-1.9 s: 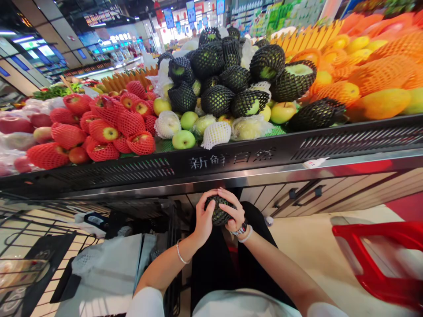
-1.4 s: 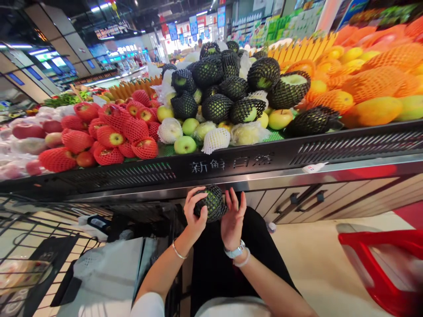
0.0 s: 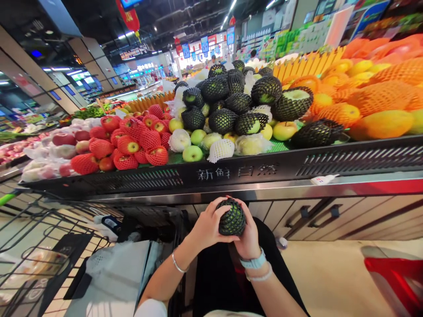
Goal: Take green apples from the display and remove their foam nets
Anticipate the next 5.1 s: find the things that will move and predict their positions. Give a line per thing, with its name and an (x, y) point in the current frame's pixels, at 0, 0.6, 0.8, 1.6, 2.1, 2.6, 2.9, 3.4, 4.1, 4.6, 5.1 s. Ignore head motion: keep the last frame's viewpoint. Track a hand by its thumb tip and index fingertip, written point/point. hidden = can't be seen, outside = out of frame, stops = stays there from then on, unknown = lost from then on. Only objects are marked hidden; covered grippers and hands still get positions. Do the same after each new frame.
green apple in black foam net: (231, 218) (168, 142) (183, 122) (196, 136) stops
black foam net: hidden hidden hidden hidden hidden hidden (153, 212) (230, 221) (233, 256) (213, 242) (222, 227)
left hand: (240, 243)/(233, 208) (176, 151)/(172, 130) (192, 137)/(185, 113) (200, 140)/(191, 116) (167, 240)/(166, 243) (173, 242)/(173, 241) (148, 209)/(141, 215) (222, 205)/(222, 203) (227, 242)/(219, 235) (227, 215)/(222, 222) (224, 200)/(229, 210)
right hand: (242, 205)/(233, 202) (236, 210)/(233, 207) (236, 212)/(234, 209) (237, 222)/(233, 223) (247, 222)/(245, 220) (251, 220)/(248, 218) (255, 215)/(251, 214) (238, 211)/(238, 193) (234, 234)/(234, 234) (244, 240)/(243, 254) (245, 213)/(241, 212)

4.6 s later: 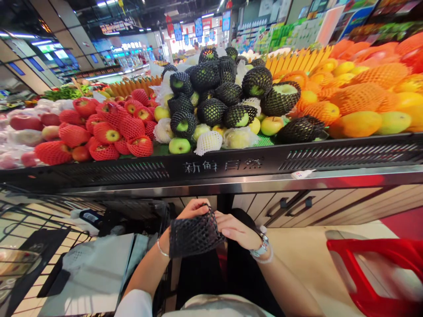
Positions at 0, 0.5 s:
black foam net: (195, 235) (206, 219)
left hand: (210, 208)/(206, 214) (209, 193)/(214, 203)
right hand: (225, 232)/(224, 245) (229, 206)/(225, 205)

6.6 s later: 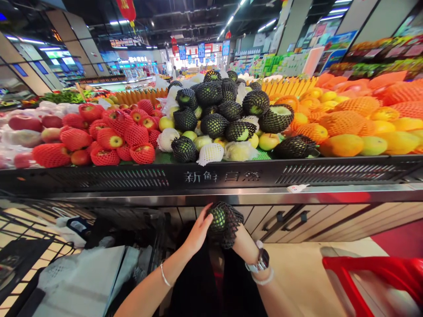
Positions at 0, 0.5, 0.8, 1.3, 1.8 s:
green apple: (218, 218) (218, 217) (226, 211) (217, 218) (213, 215)
black foam net: (224, 225) (223, 222) (229, 217) (221, 222) (216, 216)
left hand: (214, 214)/(212, 205) (208, 210)/(206, 214) (213, 214)/(206, 219) (212, 215)/(216, 214) (207, 213)/(204, 203)

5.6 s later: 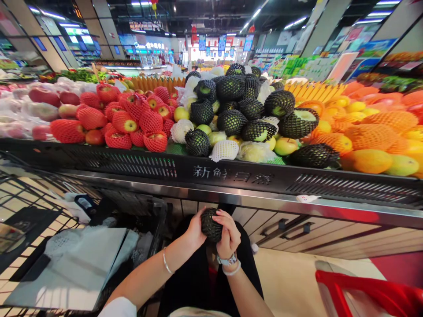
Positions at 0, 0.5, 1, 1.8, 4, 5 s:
green apple: (211, 224) (213, 219) (213, 216) (209, 201) (176, 141) (176, 141)
black foam net: (211, 224) (213, 219) (215, 216) (209, 199) (176, 139) (176, 139)
right hand: (225, 226)/(212, 222) (226, 235)/(226, 204) (202, 226)/(222, 205) (203, 213)/(221, 185) (227, 234)/(224, 228) (249, 230)/(247, 227)

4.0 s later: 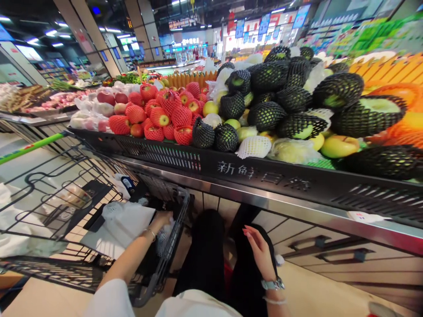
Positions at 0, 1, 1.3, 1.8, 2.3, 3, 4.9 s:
white foam net: hidden (264, 215) (252, 213) (249, 218) (246, 216) (238, 194) hidden
pale green apple in plastic wrap: (294, 151) (294, 151) (294, 151) (294, 151) (294, 151) (294, 151) (268, 187)
right hand: (247, 233)/(245, 227) (273, 233)/(270, 229) (264, 234)/(256, 232) (261, 228)/(261, 227) (268, 229)/(262, 224) (302, 152)/(318, 145) (273, 188)/(266, 178)

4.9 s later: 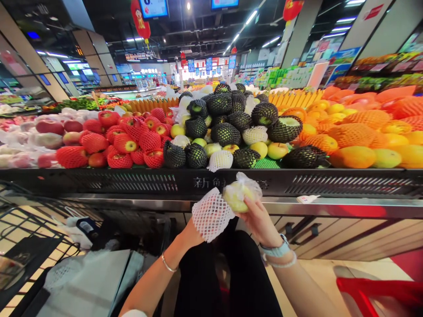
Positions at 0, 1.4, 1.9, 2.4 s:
white foam net: hidden (214, 215) (222, 219) (238, 223)
pale green apple in plastic wrap: (241, 195) (214, 213) (224, 217) (240, 219)
right hand: (244, 195)/(237, 187) (236, 214)/(237, 213) (231, 220)/(226, 207) (234, 228)/(247, 209)

